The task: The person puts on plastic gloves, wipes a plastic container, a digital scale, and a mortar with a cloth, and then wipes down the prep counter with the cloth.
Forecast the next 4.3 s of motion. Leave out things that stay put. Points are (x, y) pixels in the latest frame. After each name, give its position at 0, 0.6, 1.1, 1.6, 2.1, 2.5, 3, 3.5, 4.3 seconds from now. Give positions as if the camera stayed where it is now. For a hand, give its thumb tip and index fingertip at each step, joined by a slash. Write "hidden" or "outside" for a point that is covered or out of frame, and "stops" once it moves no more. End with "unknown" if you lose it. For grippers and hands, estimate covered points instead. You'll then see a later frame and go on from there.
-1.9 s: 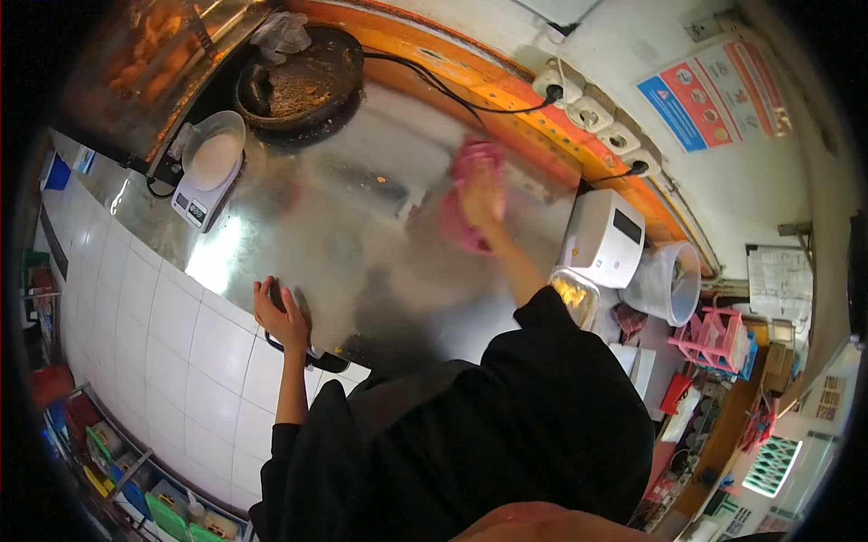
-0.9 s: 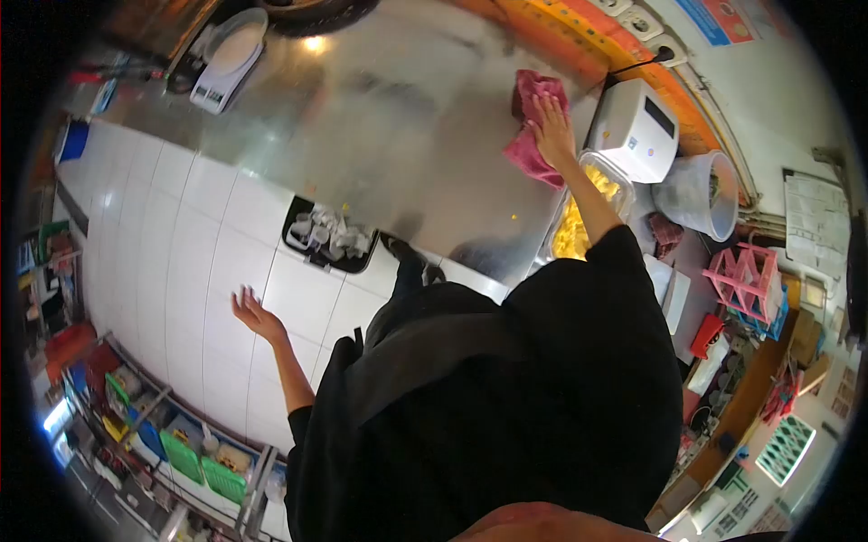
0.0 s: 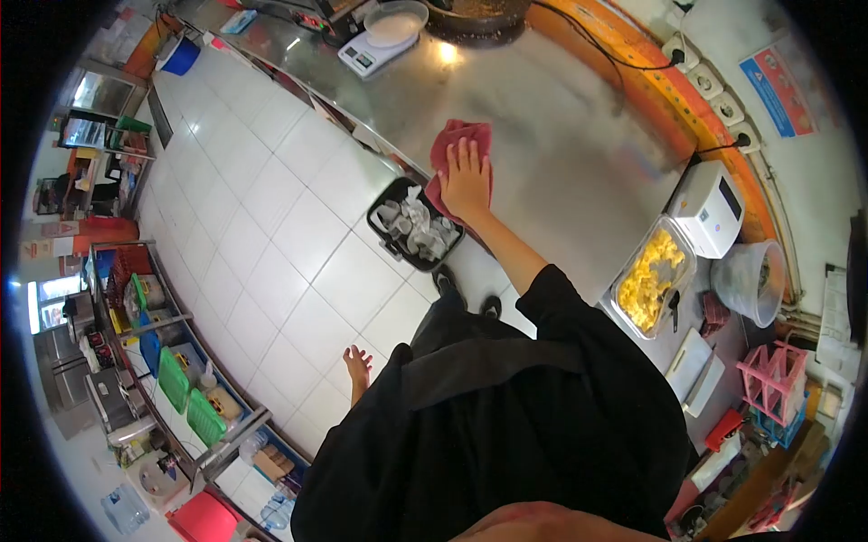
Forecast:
pink cloth: (458, 163) (434, 152) (619, 154) stops
clear plastic glove: outside outside outside outside outside (463, 22) (480, 70) (497, 67) hidden
left hand: (351, 344)/(346, 347) (332, 262)/(328, 263) (366, 100)/(345, 93) (361, 77)/(334, 81) (382, 47)/(363, 46) (422, 11)/(420, 9) (468, 72)/(469, 66) (482, 90)/(483, 82) (336, 142)/(318, 121)
right hand: (445, 168)/(459, 143) (458, 127)/(437, 123) (621, 120)/(632, 123) outside outside (460, 52)/(465, 34) (505, 62)/(481, 51) (530, 35)/(502, 16) outside

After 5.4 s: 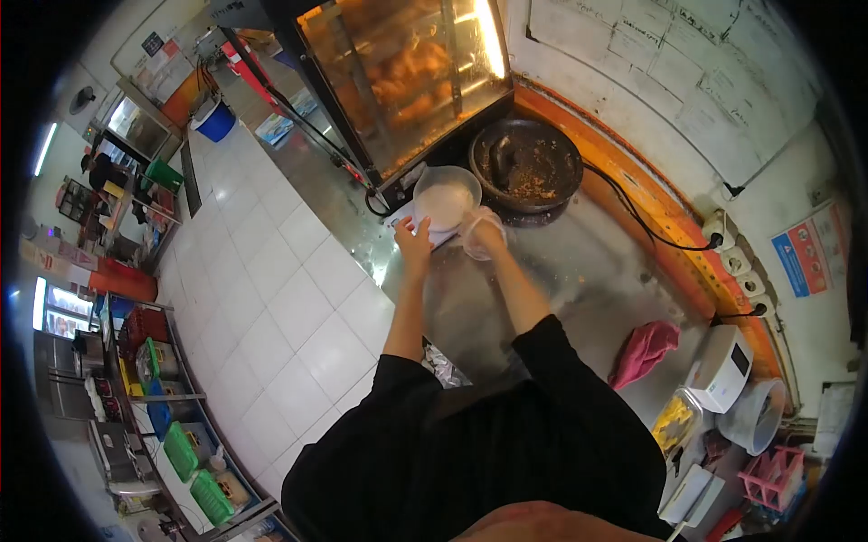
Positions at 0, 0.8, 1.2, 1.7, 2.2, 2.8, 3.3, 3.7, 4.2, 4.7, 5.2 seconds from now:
round clear plastic container: (446, 198) (516, 152) (523, 139) (517, 141) (527, 134) (531, 130) (526, 136) (519, 135) (581, 147) (575, 186) (568, 193)
left hand: (429, 218)/(408, 214) (496, 174)/(505, 151) (505, 141)/(513, 131) (494, 137)/(501, 129) (505, 135)/(516, 127) (509, 132)/(516, 128) (499, 132)/(510, 124) (497, 131)/(503, 108) (525, 188)/(502, 131) (462, 231)/(427, 189) (480, 261)/(456, 224)
right hand: (460, 227)/(467, 220) (494, 157)/(499, 138) (514, 142)/(516, 125) (535, 135)/(536, 111) (533, 137)/(539, 111) (532, 154)/(529, 129) (549, 150)/(554, 116) (522, 168)/(523, 171) (618, 178)/(608, 172) (605, 201)/(603, 199) (594, 204)/(595, 198)

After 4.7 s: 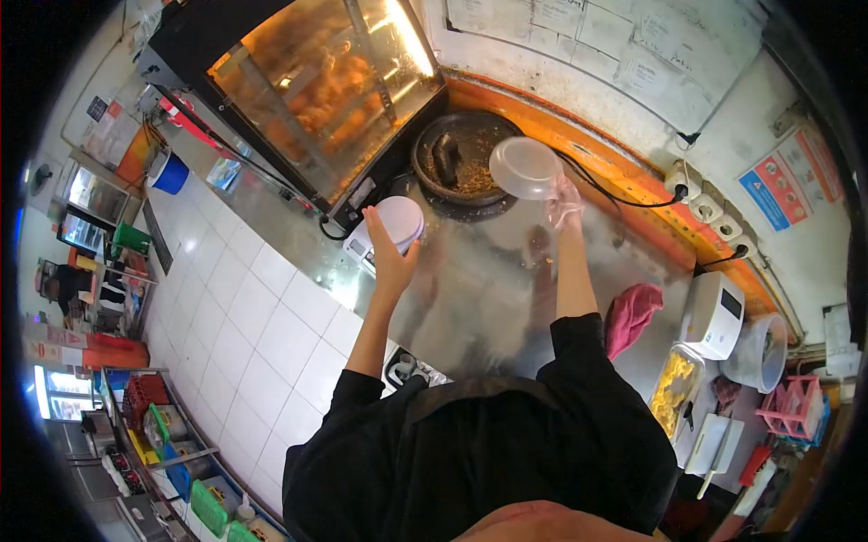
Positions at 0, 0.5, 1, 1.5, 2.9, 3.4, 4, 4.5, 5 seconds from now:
round clear plastic container: (525, 168) (519, 177) (452, 193) (447, 208) (482, 221) (478, 219) (709, 424) (706, 404) (703, 408)
left hand: (415, 240)/(371, 207) (440, 266)/(409, 234) (445, 232)/(434, 202) (438, 244)/(435, 217) (460, 242)/(446, 204) (466, 248)/(452, 220) (478, 377)/(488, 366) (418, 362)/(410, 362) (420, 352)/(399, 331)
right hand: (557, 177)/(555, 175) (547, 182)/(547, 176) (483, 232)/(470, 223) (464, 244)/(445, 236) (484, 236)/(486, 231) (487, 256)/(489, 230) (692, 430)/(691, 435) (704, 394)/(707, 396) (543, 256)/(570, 234)

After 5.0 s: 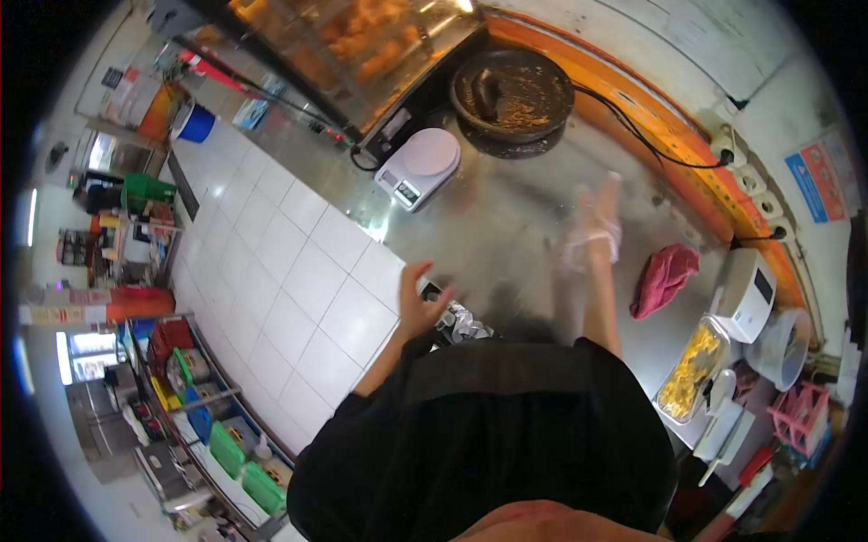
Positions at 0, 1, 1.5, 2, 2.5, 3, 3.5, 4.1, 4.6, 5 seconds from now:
pink cloth: (663, 278) (663, 278) (665, 272) (661, 268) (654, 255) (509, 183) (531, 172) (529, 170) (510, 190) (531, 163)
white digital scale: (418, 168) (418, 168) (421, 167) (452, 167) (479, 186) (515, 216) (503, 223) (503, 223) (493, 225) (490, 224)
clear plastic glove: hidden (563, 123) (526, 104) stops
left hand: (450, 287)/(429, 263) (555, 106)/(517, 58) (428, 196)/(381, 155) (444, 191)/(425, 145) (462, 185)/(452, 169) (488, 220)/(483, 199) (487, 236)/(485, 213) (485, 231)/(485, 209) (472, 236)/(472, 217) (464, 240)/(466, 218)
right hand: (585, 197)/(615, 177) (596, 236)/(609, 200) (648, 269)/(676, 260) (648, 267)/(678, 251) (660, 237)/(671, 230) (496, 220)/(494, 198) (509, 203)/(510, 184) (515, 172)/(522, 153) (504, 217)/(499, 197) (512, 191)/(509, 170)

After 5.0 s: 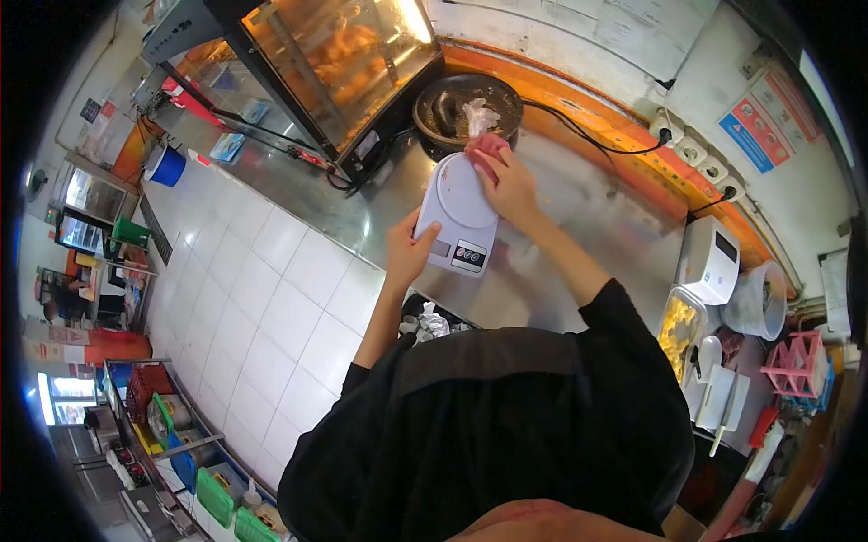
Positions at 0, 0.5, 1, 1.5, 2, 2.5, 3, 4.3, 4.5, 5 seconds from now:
pink cloth: (488, 152) (527, 185) (487, 207) (441, 217) (501, 286) (496, 208) (496, 240) hidden hidden (503, 293)
white digital scale: (458, 214) (436, 211) (438, 213) (451, 197) (467, 192) (449, 202) (428, 199) (483, 257) (502, 258) (498, 309)
left hand: (437, 224)/(437, 206) (410, 223)/(411, 212) (409, 226)/(414, 220) (413, 218)/(422, 207) (412, 227)/(424, 207) (434, 206)/(425, 193) (415, 198)/(407, 190) (449, 242)/(455, 223) (470, 239)/(480, 220) (456, 299)/(461, 226)
right hand: (474, 179)/(470, 161) (513, 206)/(505, 190) (494, 234)/(493, 223) (458, 248)/(452, 229) (494, 234)/(493, 221) (485, 250)/(480, 222) (503, 236)/(495, 213) (544, 237)/(503, 228) (537, 255)/(504, 242) (545, 280)/(539, 262)

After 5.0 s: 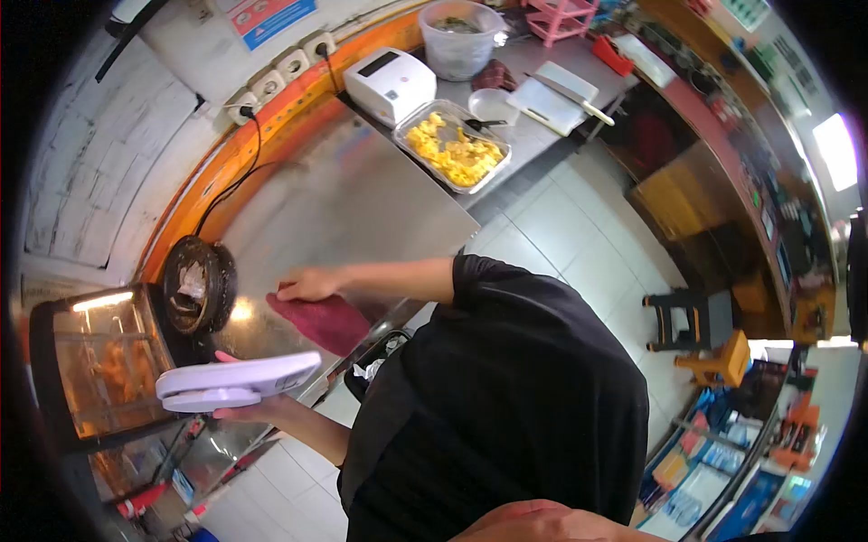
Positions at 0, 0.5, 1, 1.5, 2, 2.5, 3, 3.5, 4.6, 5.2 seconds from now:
pink cloth: (323, 321) (319, 286) (319, 286) (319, 286) (319, 286) (309, 265) (260, 239) stops
round clear plastic container: (492, 108) (491, 113) (609, 111) (489, 103) (478, 90) stops
white digital scale: (236, 382) (407, 122) (497, 100) stops
clear plastic glove: (191, 280) (191, 280) (191, 280) (191, 280) (191, 280) (191, 280) (191, 280) (200, 274) (217, 289) hidden
left hand: (210, 414)/(194, 377) (378, 121)/(372, 124) (480, 85)/(476, 94) (475, 84)/(470, 86) (440, 316)/(435, 311) (448, 410)/(441, 416) (185, 314)/(169, 307) (174, 286)/(175, 286) (208, 303)/(205, 304) (223, 354)/(202, 354)
right hand: (278, 304)/(277, 296) (515, 113)/(533, 109) (615, 126)/(619, 122) (508, 116)/(516, 113) (347, 223)/(328, 195) (318, 285)/(292, 262) (241, 328)/(235, 325) (189, 298)/(178, 298) (202, 268)/(191, 290) (170, 321)/(167, 300)

